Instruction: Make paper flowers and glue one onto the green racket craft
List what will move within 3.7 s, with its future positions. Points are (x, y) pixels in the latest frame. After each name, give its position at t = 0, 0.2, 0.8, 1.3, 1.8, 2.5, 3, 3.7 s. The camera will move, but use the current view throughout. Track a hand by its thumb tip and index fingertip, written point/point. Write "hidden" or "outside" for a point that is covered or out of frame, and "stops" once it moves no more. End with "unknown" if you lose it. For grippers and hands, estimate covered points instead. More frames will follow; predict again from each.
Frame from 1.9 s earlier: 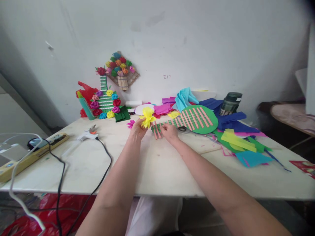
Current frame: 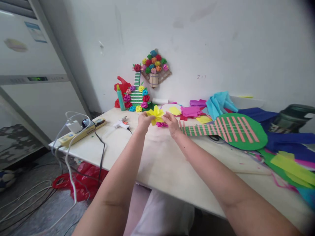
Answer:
yellow paper flower: (156, 115) (138, 113) (113, 113) (127, 95) (173, 109) (180, 120) (178, 120) (177, 119)
white hot glue gun: (122, 125) (122, 125) (121, 125) (148, 104) (207, 91) (214, 124) (210, 126) (204, 128)
left hand: (155, 117)/(153, 115) (138, 115)/(136, 113) (113, 114)/(111, 111) (127, 98)/(123, 93) (171, 110)/(169, 106) (179, 122)/(178, 118) (177, 124)/(175, 120) (177, 123)/(172, 120)
right hand: (163, 117)/(164, 112) (148, 120)/(149, 117) (122, 128)/(122, 123) (143, 110)/(144, 110) (195, 100)/(199, 99) (209, 129)/(209, 131) (205, 133)/(206, 136) (200, 134)/(203, 138)

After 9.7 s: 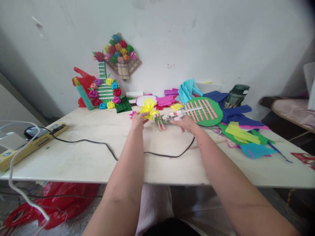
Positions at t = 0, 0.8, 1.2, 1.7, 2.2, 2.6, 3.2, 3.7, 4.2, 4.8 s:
yellow paper flower: (149, 109) (149, 110) (149, 110) (149, 109) (149, 109) (149, 110) (149, 109) (149, 109) (152, 110) (158, 116)
white hot glue gun: (175, 116) (172, 116) (171, 115) (171, 115) (171, 115) (174, 114) (176, 115) (175, 116) (178, 114) (186, 110)
left hand: (149, 113)/(145, 112) (149, 113)/(145, 111) (150, 113)/(145, 111) (150, 113)/(145, 112) (150, 113)/(145, 111) (149, 113)/(145, 112) (149, 114)/(145, 112) (150, 113)/(146, 111) (152, 115)/(148, 113) (158, 118)/(155, 116)
right hand: (172, 122)/(174, 124) (168, 122)/(170, 123) (168, 121)/(170, 122) (167, 121)/(170, 121) (167, 121)/(169, 121) (170, 120)/(172, 121) (172, 121)/(174, 121) (172, 121)/(175, 123) (174, 119)/(177, 122) (179, 112)/(182, 118)

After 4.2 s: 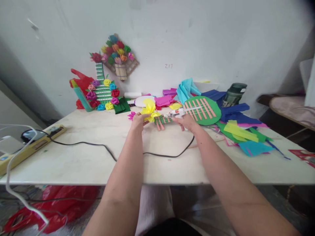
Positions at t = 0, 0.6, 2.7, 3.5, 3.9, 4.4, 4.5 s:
yellow paper flower: (150, 111) (156, 116) (159, 117) stops
white hot glue gun: (177, 113) (184, 110) stops
left hand: (151, 115)/(146, 113) (156, 118)/(154, 116) (159, 119)/(151, 112) (157, 117)/(156, 116) stops
right hand: (172, 119)/(175, 121) (177, 112)/(180, 118) stops

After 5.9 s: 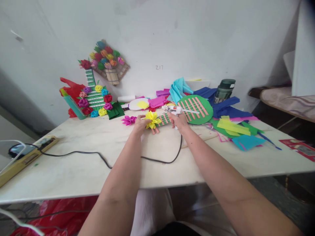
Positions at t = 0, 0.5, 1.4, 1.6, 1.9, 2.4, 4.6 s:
yellow paper flower: (153, 119) (152, 120) (151, 122) (148, 122) (146, 122) (145, 123) (143, 124)
green racket craft with pink strips: (188, 111) (187, 111) (187, 112) (186, 113) (185, 114) (184, 115) (183, 116)
left hand: (152, 121)/(147, 116) (151, 122)/(145, 116) (150, 122)/(142, 117) (147, 122)/(139, 116) (146, 123)/(140, 118) (144, 124)/(139, 119) unknown

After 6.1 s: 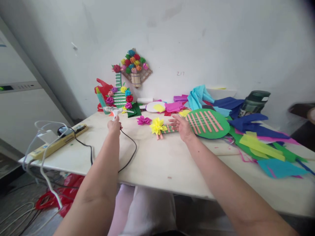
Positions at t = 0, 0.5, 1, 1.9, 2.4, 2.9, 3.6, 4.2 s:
yellow paper flower: (158, 126) (158, 126) (158, 126) (159, 120) stops
white hot glue gun: (115, 113) (116, 117) (117, 121) stops
green racket craft with pink strips: (199, 124) (199, 124) (199, 124) (200, 124) (201, 123) (204, 122) (205, 121) (207, 121)
right hand: (176, 116)/(173, 116) (176, 118)/(172, 120) (173, 124)/(174, 130) (179, 122)/(178, 126) (181, 120)/(181, 120) (178, 119)/(180, 121) stops

